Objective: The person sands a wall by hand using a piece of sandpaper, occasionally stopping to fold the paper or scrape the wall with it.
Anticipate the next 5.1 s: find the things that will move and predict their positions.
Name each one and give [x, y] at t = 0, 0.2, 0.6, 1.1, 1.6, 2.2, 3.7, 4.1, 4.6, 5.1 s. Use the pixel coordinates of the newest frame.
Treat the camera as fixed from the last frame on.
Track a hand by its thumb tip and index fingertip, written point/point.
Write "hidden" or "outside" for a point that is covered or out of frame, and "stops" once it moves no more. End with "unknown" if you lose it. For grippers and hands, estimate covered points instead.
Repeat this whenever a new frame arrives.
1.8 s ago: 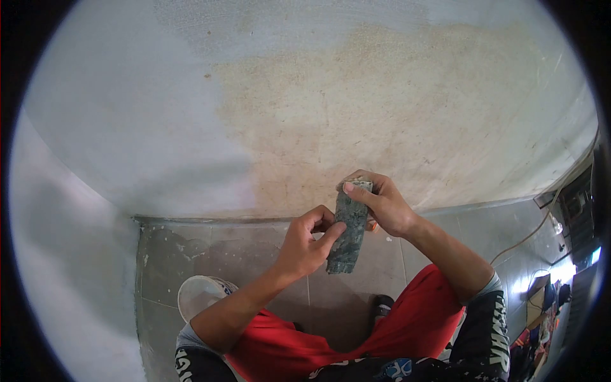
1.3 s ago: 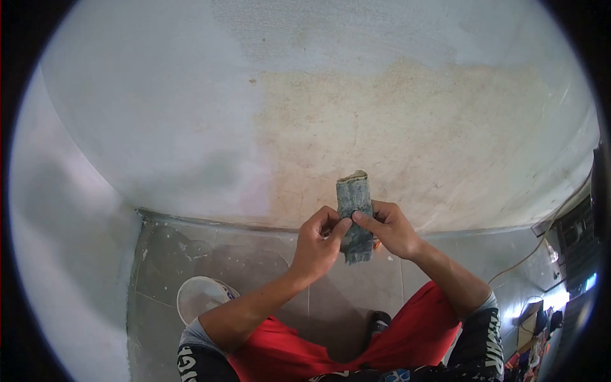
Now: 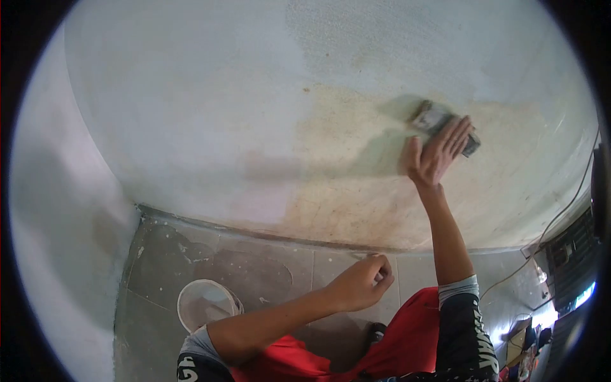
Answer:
folded grey sandpaper: [445, 128] [432, 120] [432, 122] [433, 122] [432, 122] [448, 103] [458, 135] [497, 125] [512, 112] [531, 119]
left hand: [391, 274]/[386, 271] [385, 289]/[380, 283] [379, 305]/[374, 297] [374, 301]/[368, 293] [374, 297]/[367, 290] [366, 300]/[359, 293] [362, 300]/[353, 289] [372, 304]/[364, 292] [367, 308]/[358, 295] [370, 310]/[361, 297]
right hand: [400, 137]/[445, 115] [392, 130]/[441, 106] [395, 143]/[430, 111] [390, 150]/[427, 116] [399, 151]/[426, 116] [400, 131]/[440, 101] [424, 142]/[466, 124] [474, 119]/[509, 122] [502, 102]/[522, 111] [523, 115]/[536, 119]

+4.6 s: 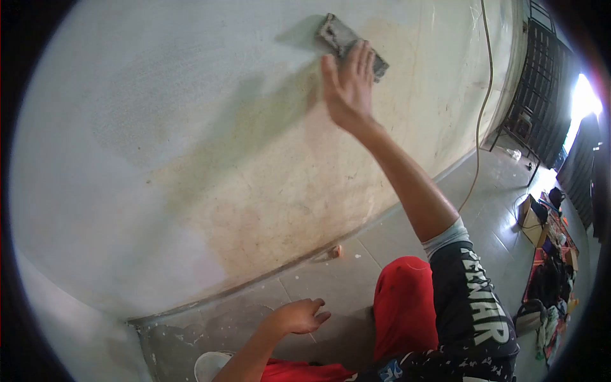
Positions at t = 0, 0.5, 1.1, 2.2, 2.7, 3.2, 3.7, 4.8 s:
folded grey sandpaper: [353, 48] [382, 38] [396, 100] [399, 149] [385, 168] [390, 176] [389, 182] [320, 274]
left hand: [330, 312]/[321, 302] [335, 312]/[326, 302] [324, 312]/[315, 304] [318, 308]/[304, 303] [315, 307]/[303, 301] [315, 310]/[303, 303] [319, 307]/[308, 301] [332, 280]/[329, 281]
right hand: [330, 49]/[369, 37] [364, 42]/[393, 33] [399, 107]/[400, 110] [391, 155]/[404, 147] [386, 171]/[399, 158] [380, 180]/[394, 174] [385, 184]/[395, 176] [333, 280]/[328, 265]

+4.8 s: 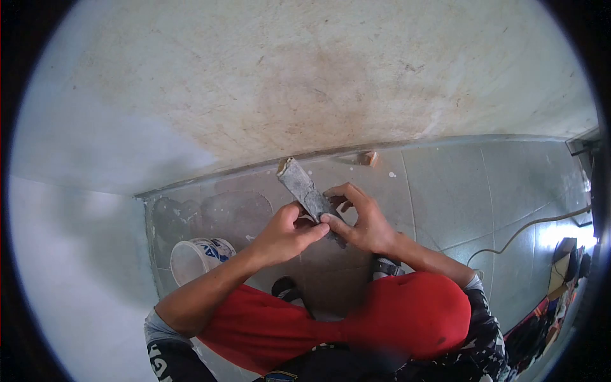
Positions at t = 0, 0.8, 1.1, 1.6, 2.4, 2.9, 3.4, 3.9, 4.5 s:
folded grey sandpaper: [312, 201] [309, 198] [308, 200] [304, 202] [312, 203] [320, 217] [467, 135] [473, 117] [469, 116]
left hand: [323, 218]/[322, 214] [309, 194]/[312, 200] [308, 196]/[309, 202] [303, 198]/[306, 205] [319, 213]/[320, 204] [321, 230]/[318, 221] [302, 223]/[300, 210] [308, 227]/[304, 216] [306, 227]/[304, 218]
right hand: [326, 217]/[331, 189] [348, 194]/[342, 183] [347, 196]/[338, 187] [331, 227]/[325, 203] [327, 223]/[332, 196] [329, 233]/[329, 222] [458, 138]/[459, 134] [463, 116]/[470, 120] [460, 115]/[467, 123]

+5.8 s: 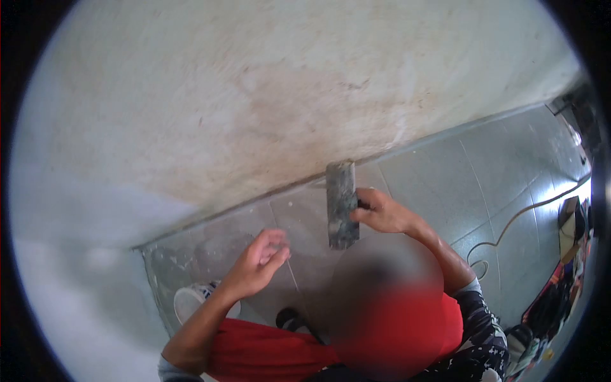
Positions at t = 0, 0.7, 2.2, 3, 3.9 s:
folded grey sandpaper: [342, 205] [293, 244] [455, 113] [418, 103] [430, 109]
left hand: [285, 250]/[285, 238] [285, 240]/[287, 233] [269, 233]/[280, 234] [266, 229]/[278, 232] [248, 260]/[258, 257]
right hand: [355, 207]/[351, 201] [314, 261]/[316, 251] [448, 110]/[454, 110] [405, 106]/[428, 105] [421, 107]/[437, 103]

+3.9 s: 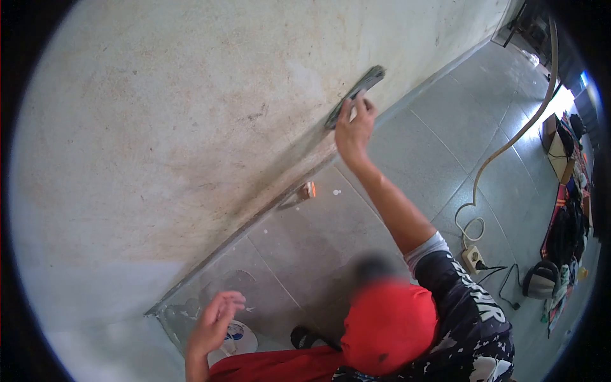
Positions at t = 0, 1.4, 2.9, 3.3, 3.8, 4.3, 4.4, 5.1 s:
folded grey sandpaper: [354, 96] [346, 98] [350, 109] [347, 110] [346, 111] [342, 118] [342, 119] [288, 135]
left hand: [226, 298]/[236, 293] [233, 302]/[234, 293] [243, 299]/[242, 290] [233, 305]/[231, 294] [233, 306]/[231, 297] [235, 306]/[233, 297] [234, 306]/[232, 297] [222, 327]/[220, 313]
right hand: [343, 99]/[360, 88] [319, 112]/[355, 88] [338, 115]/[358, 100] [342, 116]/[357, 100] [341, 117]/[357, 100] [329, 128]/[351, 108] [328, 128]/[351, 108] [250, 163]/[291, 124]

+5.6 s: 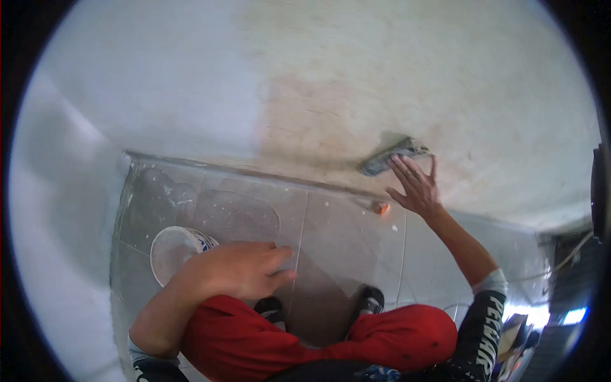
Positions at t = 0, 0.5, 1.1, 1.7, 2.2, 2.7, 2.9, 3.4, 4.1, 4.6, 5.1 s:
folded grey sandpaper: [393, 157] [383, 151] [318, 137] [261, 139] [376, 161] [356, 154] [384, 159] [351, 149] [361, 141] [283, 123] hidden
left hand: [292, 270]/[285, 250] [305, 298]/[293, 279] [315, 298]/[306, 277] [337, 290]/[326, 269] [314, 289]/[305, 266] [316, 292]/[310, 267] [319, 288]/[310, 265] [315, 297]/[310, 270] [305, 299]/[299, 269] [313, 302]/[309, 271] [323, 288]/[314, 264]
right hand: [380, 185]/[383, 154] [385, 183]/[376, 151] [338, 174]/[319, 143] [293, 173]/[272, 140] [378, 193]/[369, 161] [362, 187]/[353, 156] [381, 186]/[374, 158] [355, 186]/[348, 151] [359, 178]/[349, 144] [307, 166]/[291, 127] unknown

